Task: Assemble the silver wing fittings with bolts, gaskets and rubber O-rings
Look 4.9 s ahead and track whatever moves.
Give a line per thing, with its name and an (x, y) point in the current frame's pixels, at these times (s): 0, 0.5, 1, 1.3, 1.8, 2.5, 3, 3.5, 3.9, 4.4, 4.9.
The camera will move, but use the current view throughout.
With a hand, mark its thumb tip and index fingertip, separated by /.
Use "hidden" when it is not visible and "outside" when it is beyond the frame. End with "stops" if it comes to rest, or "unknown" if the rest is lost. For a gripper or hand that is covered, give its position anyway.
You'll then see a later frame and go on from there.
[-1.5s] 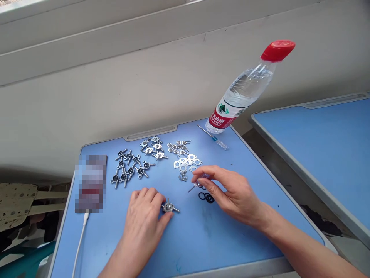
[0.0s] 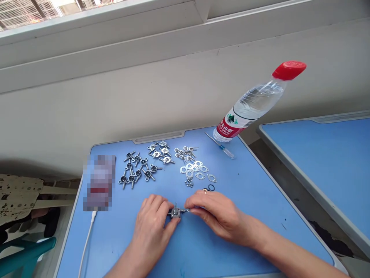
small clear-handled screwdriver: (188, 210) (209, 197) (207, 187) (203, 183) (206, 184) (202, 196) (190, 221) (187, 222) (198, 196) (193, 210) (191, 211)
left hand: (173, 214)/(174, 212) (172, 212)/(173, 217) (172, 211)/(173, 217) (171, 211)/(172, 217) (172, 212)/(172, 216) (171, 213)/(171, 218) stops
right hand: (195, 209)/(188, 212) (212, 188)/(201, 190) (202, 184)/(199, 189) (200, 179)/(195, 183) (200, 181)/(197, 185) (193, 192)/(190, 197) (189, 208)/(185, 215) (190, 210)/(184, 218) (194, 202)/(185, 200) (195, 208)/(188, 213) (189, 210)/(185, 219)

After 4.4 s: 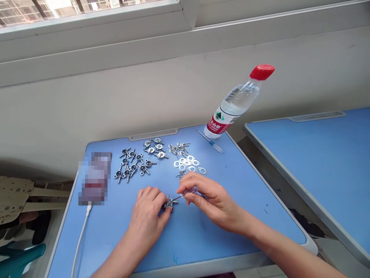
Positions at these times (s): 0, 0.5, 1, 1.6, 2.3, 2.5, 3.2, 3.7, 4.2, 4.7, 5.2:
small clear-handled screwdriver: (184, 195) (182, 196) (178, 194) (180, 197) (185, 197) (182, 196) hidden hidden (183, 200) (184, 200) (186, 202)
left hand: (166, 205)/(166, 208) (166, 205)/(165, 210) (166, 204)/(168, 208) (168, 203)/(168, 206) (172, 202)/(168, 202) (172, 201)/(169, 200) stops
right hand: (185, 192)/(179, 197) (181, 196)/(177, 203) (180, 196)/(171, 199) (180, 190)/(175, 192) (176, 199)/(165, 195) (175, 201)/(166, 195) (179, 203)/(163, 196) (180, 200)/(166, 195) (183, 195)/(166, 190) (185, 197)/(171, 195) (188, 197)/(172, 195)

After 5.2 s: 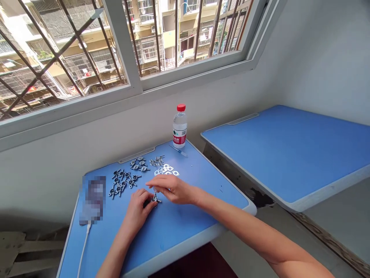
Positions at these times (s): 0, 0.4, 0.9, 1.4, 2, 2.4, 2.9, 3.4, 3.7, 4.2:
right hand: (156, 187)/(146, 189) (154, 187)/(146, 186) (153, 188)/(149, 189) (153, 189)/(152, 191) (154, 189)/(148, 190) (155, 187)/(148, 186) (158, 185)/(150, 182) (165, 188)/(159, 191) (162, 193)/(160, 193) (164, 189)/(162, 195)

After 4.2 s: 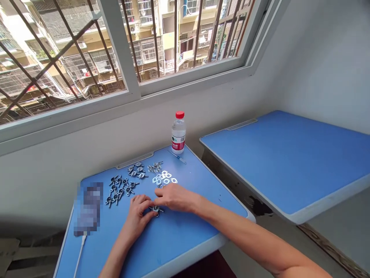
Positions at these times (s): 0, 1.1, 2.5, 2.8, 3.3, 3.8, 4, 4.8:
small clear-handled screwdriver: hidden (170, 180) (157, 197) (157, 199) (158, 198) (158, 199) stops
right hand: (162, 198)/(160, 204) (164, 173)/(167, 179) (155, 191)/(158, 193) (153, 198)/(156, 202) (153, 199)/(155, 202) (148, 203)/(143, 206) (148, 201)/(138, 204) (151, 197)/(141, 198)

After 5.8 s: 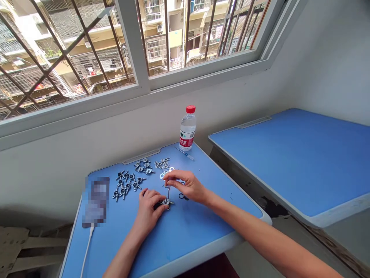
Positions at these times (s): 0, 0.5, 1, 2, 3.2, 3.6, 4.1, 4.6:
small clear-handled screwdriver: (169, 189) (168, 192) (169, 192) (169, 191) (168, 191) (163, 192) stops
right hand: (167, 183)/(162, 183) (166, 186)/(164, 190) (166, 189)/(165, 194) (168, 187)/(158, 187) (167, 189)/(162, 188) (163, 191)/(159, 192) (163, 191)/(157, 192) (159, 194)/(150, 197)

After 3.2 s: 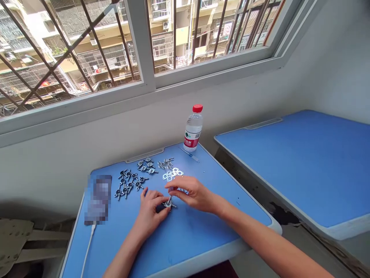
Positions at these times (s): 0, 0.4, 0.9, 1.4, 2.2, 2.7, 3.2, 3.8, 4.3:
right hand: (171, 190)/(165, 189) (167, 192)/(162, 193) (166, 192)/(161, 193) (163, 195)/(152, 198) (161, 192)/(161, 198) (164, 193)/(157, 191) (163, 192)/(161, 196) (170, 190)/(167, 192) (170, 189)/(165, 192)

